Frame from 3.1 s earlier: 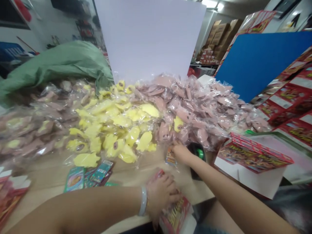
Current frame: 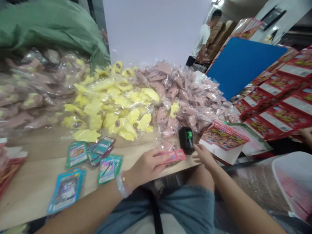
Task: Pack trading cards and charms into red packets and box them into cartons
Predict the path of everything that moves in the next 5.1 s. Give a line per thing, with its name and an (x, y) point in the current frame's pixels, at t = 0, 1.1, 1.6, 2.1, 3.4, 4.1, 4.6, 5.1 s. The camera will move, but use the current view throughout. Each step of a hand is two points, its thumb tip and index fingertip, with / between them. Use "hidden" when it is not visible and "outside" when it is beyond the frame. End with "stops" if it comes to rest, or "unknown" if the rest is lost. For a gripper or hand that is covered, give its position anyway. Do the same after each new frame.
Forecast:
red printed packet box: (170, 158) (169, 164) (166, 163) (257, 138) hidden hidden hidden hidden
red printed packet box: hidden hidden hidden (184, 159) (219, 145) (151, 178) (162, 215) (171, 216)
left hand: (163, 166)/(173, 158) (169, 174)/(169, 152) unknown
right hand: (194, 145)/(194, 146) (174, 171)/(174, 167) (160, 159)/(164, 147) (255, 136)/(270, 141) unknown

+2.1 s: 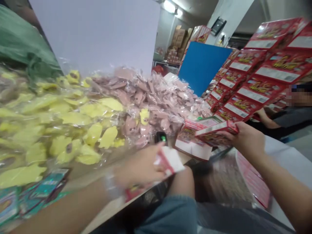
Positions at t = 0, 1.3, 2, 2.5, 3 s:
red printed packet box: (154, 172) (183, 150) (114, 211) outside outside
left hand: (175, 173)/(175, 151) (191, 160)/(174, 132) (118, 228)/(103, 198) outside/(97, 207) outside/(117, 206)

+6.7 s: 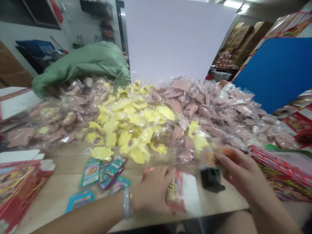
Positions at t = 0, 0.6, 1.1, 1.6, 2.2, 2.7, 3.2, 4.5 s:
red printed packet box: (171, 190) (164, 200) (150, 229) (163, 232) outside outside outside (187, 197)
bunch of trading cards: (213, 158) (207, 211) outside outside hidden hidden hidden hidden
yellow charm in clear wrapper: (201, 143) (195, 203) (177, 213) outside hidden hidden hidden hidden
left hand: (176, 216)/(177, 171) (174, 218)/(176, 180) outside/(159, 196) outside/(169, 202) outside/(174, 215) outside/(180, 233) outside (175, 213)/(189, 203)
right hand: (203, 156)/(201, 161) (202, 208)/(204, 211) outside/(182, 230) outside outside outside outside unknown

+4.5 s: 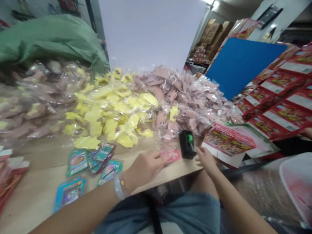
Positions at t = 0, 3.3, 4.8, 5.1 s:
red printed packet box: (169, 157) (236, 165) hidden (231, 150)
red printed packet box: hidden (184, 192) (203, 171) (195, 187)
left hand: (161, 169)/(170, 161) (186, 191)/(172, 163) (208, 163)/(190, 144) (192, 183)/(175, 161)

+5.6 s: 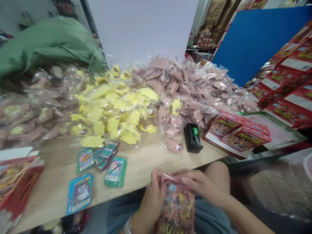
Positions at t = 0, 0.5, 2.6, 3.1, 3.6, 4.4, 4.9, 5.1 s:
red printed packet box: (177, 207) (176, 224) (152, 164) (150, 156) (150, 156) (157, 168) (156, 157) (156, 148)
bunch of trading cards: hidden hidden hidden hidden hidden (175, 152) (183, 150) (187, 149)
pink charm in clear wrapper: (173, 146) (173, 146) (173, 146) (173, 146) (173, 146) (172, 143) (180, 138) (185, 135)
left hand: (165, 181)/(163, 171) (169, 194)/(163, 173) (92, 161)/(97, 158) unknown
right hand: (183, 180)/(173, 179) (178, 193)/(167, 183) (153, 158)/(156, 155) (106, 157)/(106, 158) (104, 154)/(104, 155) (180, 145)/(178, 147) unknown

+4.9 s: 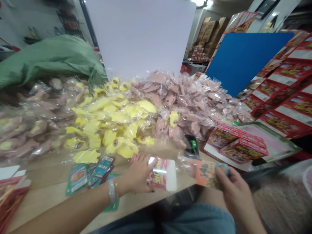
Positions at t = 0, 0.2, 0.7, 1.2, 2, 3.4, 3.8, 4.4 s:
red printed packet box: (155, 173) (154, 163) (140, 164) (154, 177) outside hidden hidden (168, 161)
pink charm in clear wrapper: (179, 152) (184, 150) (180, 152) (185, 158) (185, 158) (193, 128) (188, 119) hidden
left hand: (156, 192)/(162, 159) (156, 181)/(155, 151) (150, 178)/(146, 150) (169, 198)/(153, 158) (171, 232)/(160, 210) unknown

